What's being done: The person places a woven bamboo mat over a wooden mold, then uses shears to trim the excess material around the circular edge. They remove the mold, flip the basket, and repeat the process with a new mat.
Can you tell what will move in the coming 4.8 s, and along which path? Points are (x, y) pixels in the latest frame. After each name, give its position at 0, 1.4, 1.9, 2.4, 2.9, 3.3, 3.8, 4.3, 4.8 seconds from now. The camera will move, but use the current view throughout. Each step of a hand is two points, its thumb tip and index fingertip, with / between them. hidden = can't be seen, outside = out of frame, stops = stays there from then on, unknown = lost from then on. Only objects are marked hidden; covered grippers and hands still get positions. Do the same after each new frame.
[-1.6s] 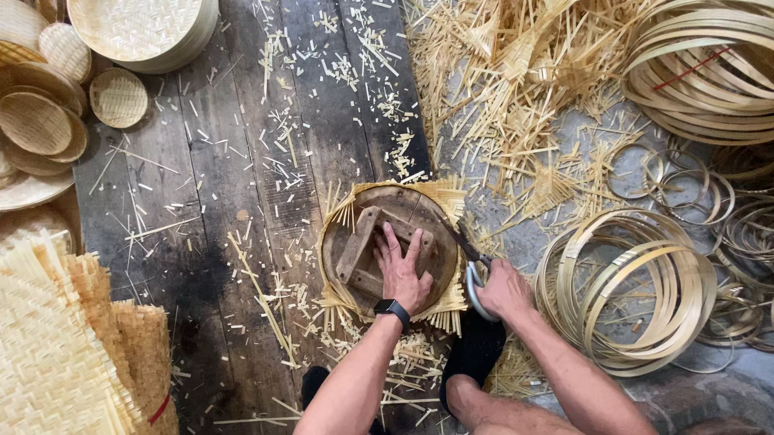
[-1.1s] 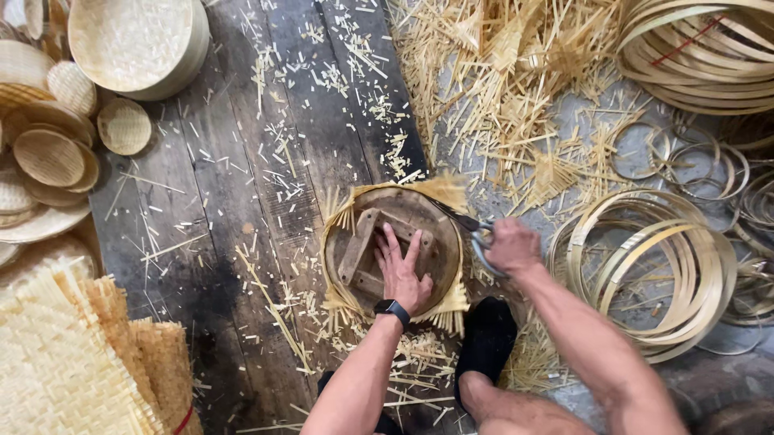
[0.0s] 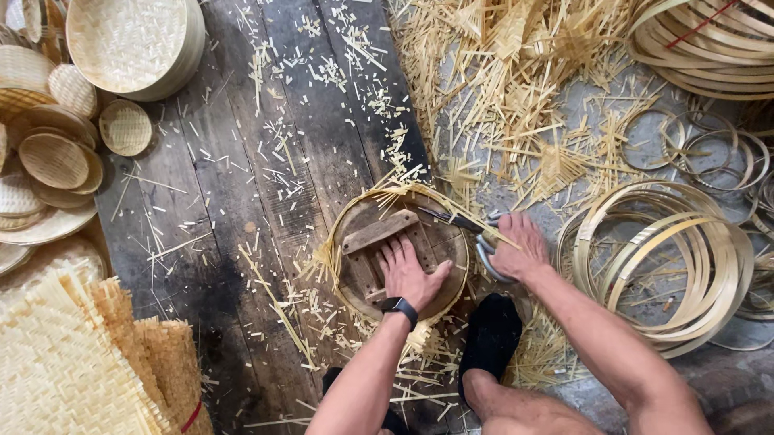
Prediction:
metal shears: (474, 227) (468, 217) (489, 229) (482, 228) (488, 223) (488, 235) (492, 240) (479, 230) (488, 235)
left hand: (450, 264)/(399, 236) (435, 298)/(412, 243) (414, 321)/(416, 257) (417, 296)/(395, 242) (430, 295)/(413, 237) (420, 309)/(420, 249) (419, 293)/(397, 248) (432, 285)/(400, 246) (428, 304)/(411, 255)
right hand: (481, 239)/(502, 225) (490, 219)/(499, 216) (498, 217)/(507, 221) (500, 224)/(505, 227) (500, 227)/(507, 226) (502, 224)/(505, 225) (503, 223)/(509, 227) (496, 221)/(504, 225) (506, 221)/(504, 224)

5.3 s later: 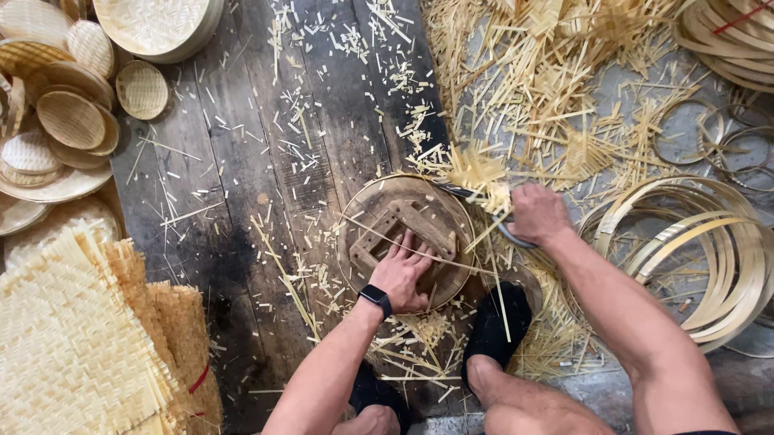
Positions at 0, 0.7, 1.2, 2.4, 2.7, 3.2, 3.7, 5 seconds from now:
metal shears: (498, 213) (462, 194) (529, 154) (545, 152) stops
round wooden mold: (405, 243) (404, 247) (407, 249) (407, 253) (407, 249) (412, 228) (419, 222) (499, 276)
round woven bamboo basket: (405, 243) (404, 247) (407, 249) (408, 250) (410, 248) (414, 230) (416, 227) outside
left hand: (423, 301)/(429, 248) (417, 300)/(423, 265) (418, 163)/(424, 120) (435, 183)/(423, 184) (352, 210)/(347, 212) (352, 251)/(354, 254) (387, 277)/(381, 274) (374, 132)/(361, 128)
right hand: (513, 211)/(524, 205) (489, 198)/(493, 191) (535, 188)/(556, 171) (461, 243)/(471, 240) (467, 261)/(472, 261) (477, 245)/(480, 233) (482, 242)/(490, 238) (553, 264)/(521, 255)

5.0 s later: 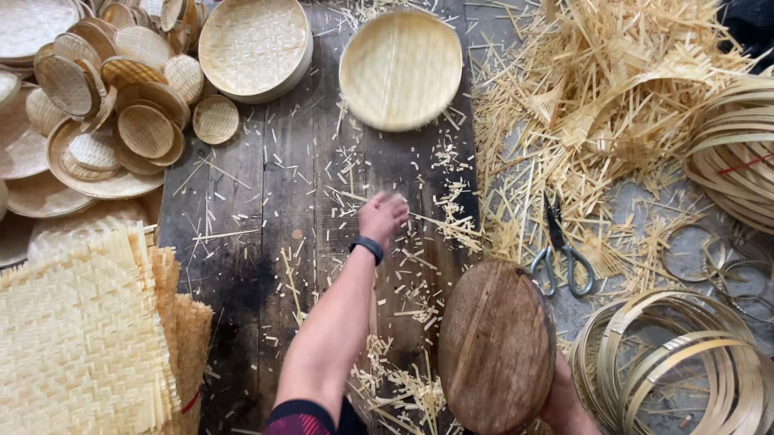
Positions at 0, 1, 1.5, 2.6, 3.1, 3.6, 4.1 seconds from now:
round wooden mold: (497, 347) (412, 269) (412, 269) (412, 269) (412, 269) (412, 269) hidden
round woven bamboo basket: (400, 70) (366, 38) (366, 38) hidden hidden hidden hidden
square woven bamboo mat: (73, 338) outside (64, 352) (431, 261) (429, 277) (450, 277) (420, 277)
left hand: (399, 197)/(386, 192) (15, 321)/(26, 316) (176, 333)/(105, 321) (350, 277)/(352, 270) (361, 286)/(355, 283) (426, 335)/(424, 336) (354, 286)/(347, 282)
right hand: (547, 343)/(516, 331) (446, 325)/(437, 341) (456, 327)/(449, 340) (494, 284)/(498, 278) (490, 294)/(517, 275) (423, 317)/(424, 281) (418, 317)/(418, 280)

